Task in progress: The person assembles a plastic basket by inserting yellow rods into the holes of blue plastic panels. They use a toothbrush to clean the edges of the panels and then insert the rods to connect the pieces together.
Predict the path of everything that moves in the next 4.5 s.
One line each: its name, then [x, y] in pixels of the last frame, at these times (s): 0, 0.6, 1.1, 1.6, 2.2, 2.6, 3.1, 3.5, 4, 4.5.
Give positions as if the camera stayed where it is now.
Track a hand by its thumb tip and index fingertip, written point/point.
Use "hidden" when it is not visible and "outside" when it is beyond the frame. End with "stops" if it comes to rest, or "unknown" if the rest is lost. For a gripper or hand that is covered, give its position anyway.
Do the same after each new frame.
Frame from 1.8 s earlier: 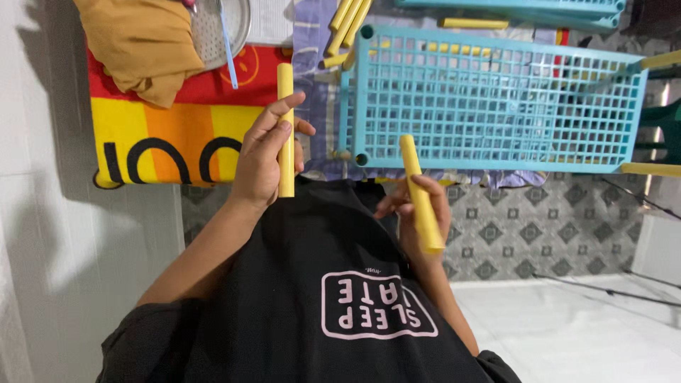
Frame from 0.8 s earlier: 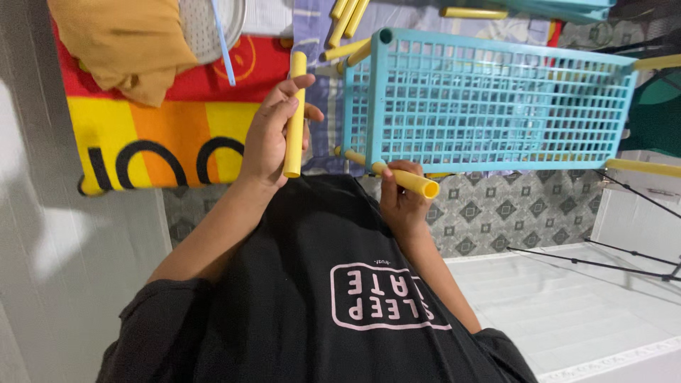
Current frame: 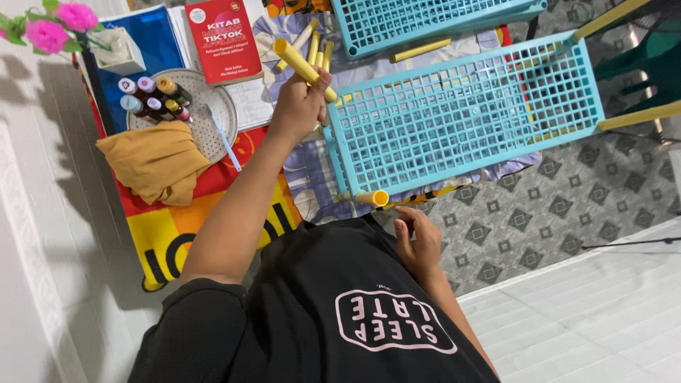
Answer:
yellow plastic rod: [305, 70] [336, 75] [337, 78] [345, 91] [315, 79] stops
yellow plastic rod: [371, 198] [371, 198] [371, 198] [371, 198] [371, 198] [374, 189] [378, 191] [411, 183] [397, 180] [361, 190]
left hand: [330, 73]/[327, 78] [347, 90]/[336, 86] [347, 90]/[338, 81] [338, 109]/[325, 86] [380, 226]/[379, 195] [396, 179]/[375, 195] [400, 183]/[372, 197] [420, 210]/[391, 199] [391, 175]/[369, 202] [385, 196]/[348, 200]
right hand: [397, 218]/[400, 208] [455, 153]/[444, 139] [280, 30]/outside unknown

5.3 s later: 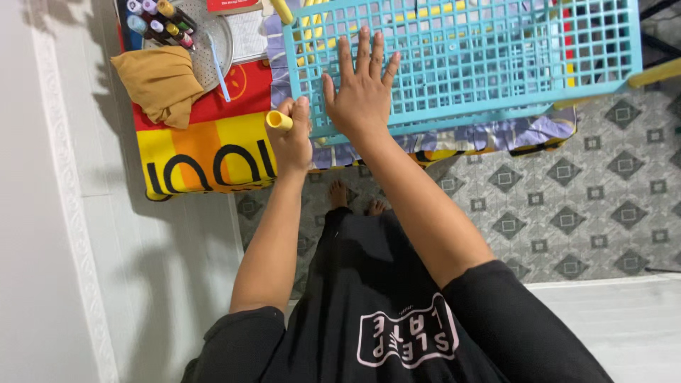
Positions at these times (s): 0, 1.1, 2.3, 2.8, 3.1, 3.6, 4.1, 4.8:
yellow plastic rod: [281, 10] [281, 10] outside outside outside outside outside outside
yellow plastic rod: [282, 121] hidden [289, 135] stops
left hand: [301, 98]/[297, 124] [317, 120]/[299, 99] outside outside outside/[284, 0] outside outside [443, 175]/[457, 153]
right hand: [326, 76]/[344, 37] [199, 178]/[218, 105] [310, 45]/[327, 5] [312, 42]/[330, 4] outside outside outside [414, 176]/[417, 161]

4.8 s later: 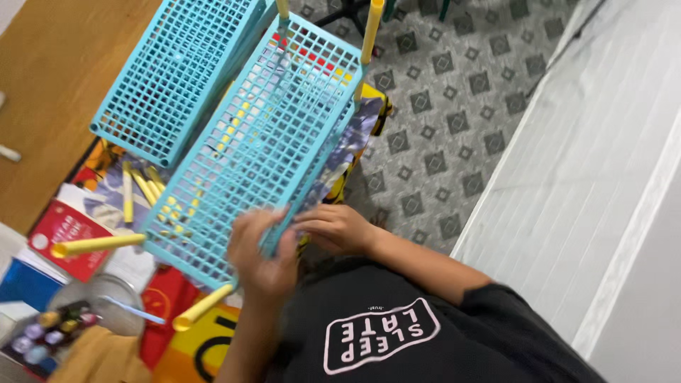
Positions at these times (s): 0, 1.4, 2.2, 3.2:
yellow plastic rod: [371, 30] [386, 86] [399, 72] hidden
left hand: [288, 229]/[278, 212] [398, 67]/[405, 67] [422, 72]/[399, 87] [311, 33]/[291, 6]
right hand: [311, 233]/[300, 223] [335, 63]/outside [431, 28]/outside [350, 81]/[345, 23]

